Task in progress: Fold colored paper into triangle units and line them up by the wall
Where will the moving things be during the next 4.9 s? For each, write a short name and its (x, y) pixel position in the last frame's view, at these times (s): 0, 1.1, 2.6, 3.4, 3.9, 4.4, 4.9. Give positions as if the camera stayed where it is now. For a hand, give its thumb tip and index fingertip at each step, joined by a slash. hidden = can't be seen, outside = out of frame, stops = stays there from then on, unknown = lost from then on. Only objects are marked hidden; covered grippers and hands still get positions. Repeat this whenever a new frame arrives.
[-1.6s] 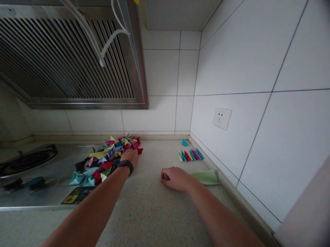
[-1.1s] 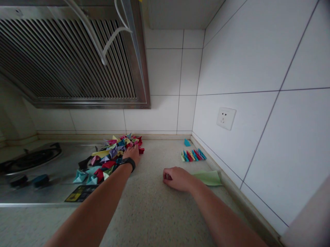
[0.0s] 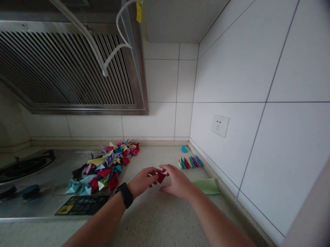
red folded paper unit: (161, 177) (164, 178) (161, 177) (164, 181) (163, 184) (163, 187) (162, 189)
left hand: (159, 178)/(162, 175) (157, 180)/(160, 183) (158, 178)/(157, 180) (159, 185)/(159, 186) (160, 186)/(160, 189) (160, 191)/(160, 192) (160, 192)/(161, 194)
right hand: (162, 192)/(160, 169) (160, 183)/(160, 175) (163, 178)/(164, 180) (162, 186)/(161, 183) (162, 187)/(163, 187) (163, 192)/(163, 193) (163, 193)/(163, 194)

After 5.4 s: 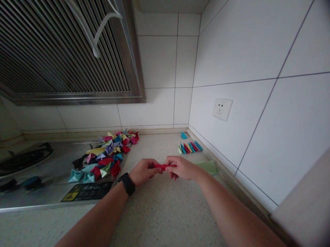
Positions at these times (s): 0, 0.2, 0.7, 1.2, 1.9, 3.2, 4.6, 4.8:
right hand: (166, 169)/(168, 170) (165, 171)/(165, 170) (164, 164)/(166, 166) (163, 167)/(166, 170) (163, 162)/(162, 167) (166, 169)/(167, 170) (165, 172)/(163, 173) (165, 173)/(163, 174)

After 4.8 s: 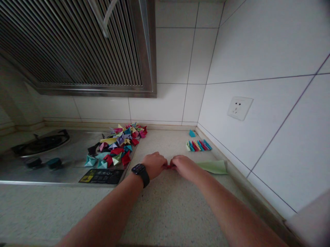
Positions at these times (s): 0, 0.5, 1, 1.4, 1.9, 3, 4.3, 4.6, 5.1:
red folded paper unit: (169, 166) (168, 167) (169, 168) (170, 169) (171, 165) (170, 164) (170, 161) stops
left hand: (169, 167)/(167, 167) (167, 167)/(165, 168) (160, 169)/(160, 172) (167, 166)/(167, 163) (167, 164)/(168, 163) (168, 164)/(167, 165) (168, 163)/(168, 161) (170, 162)/(169, 161) (171, 161)/(168, 160)
right hand: (173, 168)/(171, 169) (174, 168)/(172, 169) (176, 170)/(175, 171) (175, 164)/(170, 163) (175, 164)/(174, 164) (177, 164)/(174, 166) (174, 163)/(173, 159) (172, 162)/(172, 163) (171, 161)/(171, 162)

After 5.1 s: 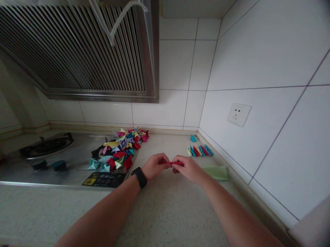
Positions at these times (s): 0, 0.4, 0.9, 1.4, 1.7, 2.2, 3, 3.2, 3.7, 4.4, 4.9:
red folded paper unit: (173, 163) (173, 164) (174, 162) (174, 162) (174, 161) (174, 162) (173, 156) (173, 158) (172, 158) (172, 154) (171, 154)
left hand: (172, 165)/(169, 164) (173, 166)/(171, 164) (173, 163)/(175, 173) (174, 163)/(174, 173) (174, 163)/(175, 172) (174, 163)/(176, 171) (171, 159)/(173, 156) (171, 159)/(174, 157) (170, 157)/(172, 158) (168, 156)/(172, 155) (166, 153)/(169, 153)
right hand: (173, 165)/(172, 167) (174, 165)/(175, 168) (175, 165)/(176, 167) (175, 164)/(175, 166) (176, 164)/(175, 165) (176, 164)/(175, 166) (177, 158)/(173, 155) (176, 159)/(172, 155) (176, 159)/(171, 157) (177, 157)/(172, 154) (180, 154)/(176, 154)

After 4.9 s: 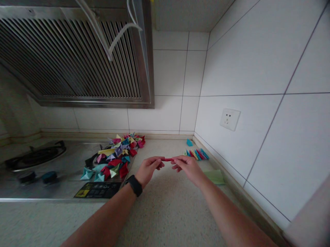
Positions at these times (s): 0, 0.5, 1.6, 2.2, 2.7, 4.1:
red folded paper unit: (167, 160) (167, 158) (166, 158) (167, 167) stops
left hand: (161, 159)/(165, 158) (160, 158)/(161, 159) (158, 157)/(158, 157) (166, 166)/(165, 169) (167, 167)/(168, 170) (167, 168)/(167, 173)
right hand: (176, 159)/(172, 159) (177, 159)/(173, 159) (176, 160)/(175, 161) (170, 166)/(169, 168) (171, 166)/(170, 169) (170, 167)/(169, 171)

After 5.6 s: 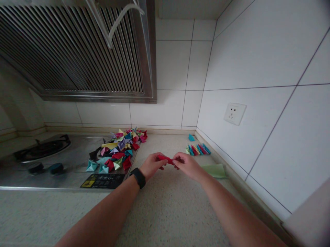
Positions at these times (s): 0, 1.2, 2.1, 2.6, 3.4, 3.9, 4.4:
red folded paper unit: (167, 159) (171, 161) (169, 160) (168, 160) (176, 151) (184, 149) (184, 150)
left hand: (169, 161)/(168, 161) (170, 162)/(173, 160) (166, 159)/(168, 160) (163, 158)/(164, 161) (160, 157)/(161, 154) (164, 162)/(164, 163) (164, 163)/(164, 165)
right hand: (173, 161)/(173, 162) (176, 161)/(177, 164) (175, 161)/(173, 162) (175, 162)/(176, 164) (180, 165)/(177, 156) (181, 162)/(184, 153) (181, 162)/(185, 155)

